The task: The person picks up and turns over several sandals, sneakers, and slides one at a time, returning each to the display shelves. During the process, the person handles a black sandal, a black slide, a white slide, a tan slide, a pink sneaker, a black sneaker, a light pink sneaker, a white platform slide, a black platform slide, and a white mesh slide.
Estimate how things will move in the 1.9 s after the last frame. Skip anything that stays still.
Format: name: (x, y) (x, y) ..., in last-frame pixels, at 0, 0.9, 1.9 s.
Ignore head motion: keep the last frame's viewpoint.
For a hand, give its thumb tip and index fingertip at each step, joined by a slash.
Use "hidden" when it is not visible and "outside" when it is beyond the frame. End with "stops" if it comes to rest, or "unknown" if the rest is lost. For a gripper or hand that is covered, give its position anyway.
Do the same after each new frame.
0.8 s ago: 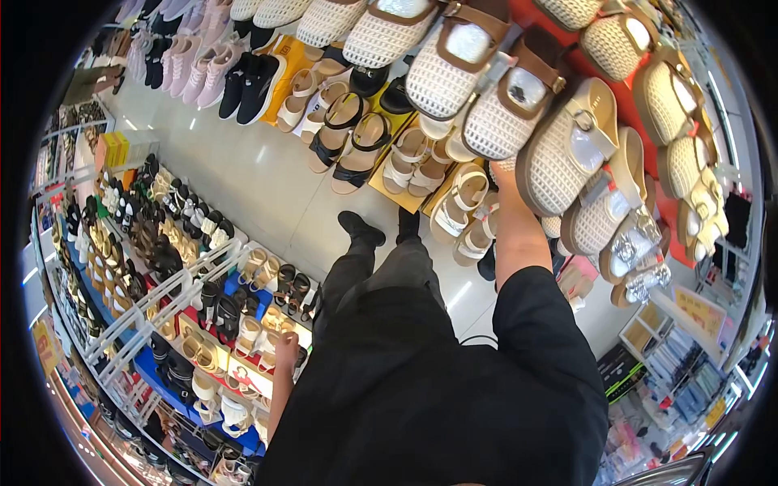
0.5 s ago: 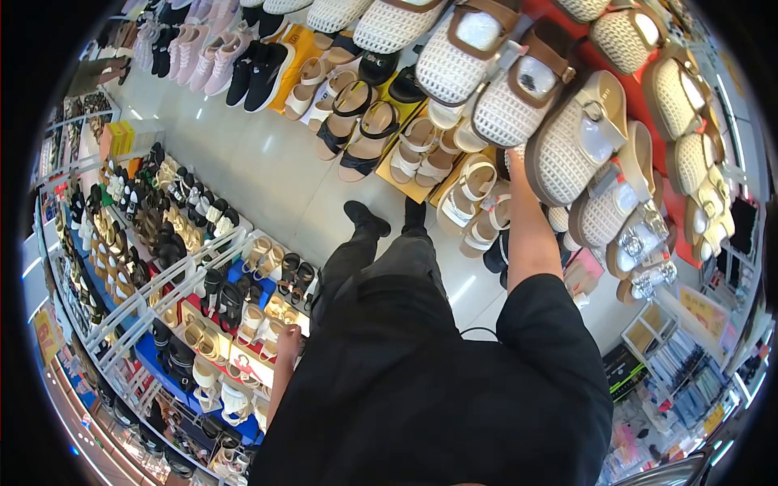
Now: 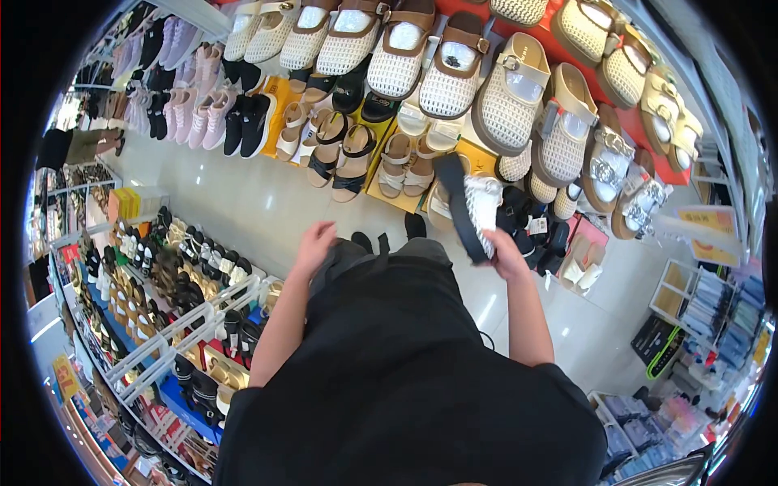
white mesh slide with black sole: (470, 207) (265, 300) (253, 311)
left hand: (332, 229)/(332, 224) (216, 289)/(226, 254) (214, 282)/(220, 251)
right hand: (485, 230)/(476, 228) (321, 343)/(336, 281) (293, 342)/(310, 288)

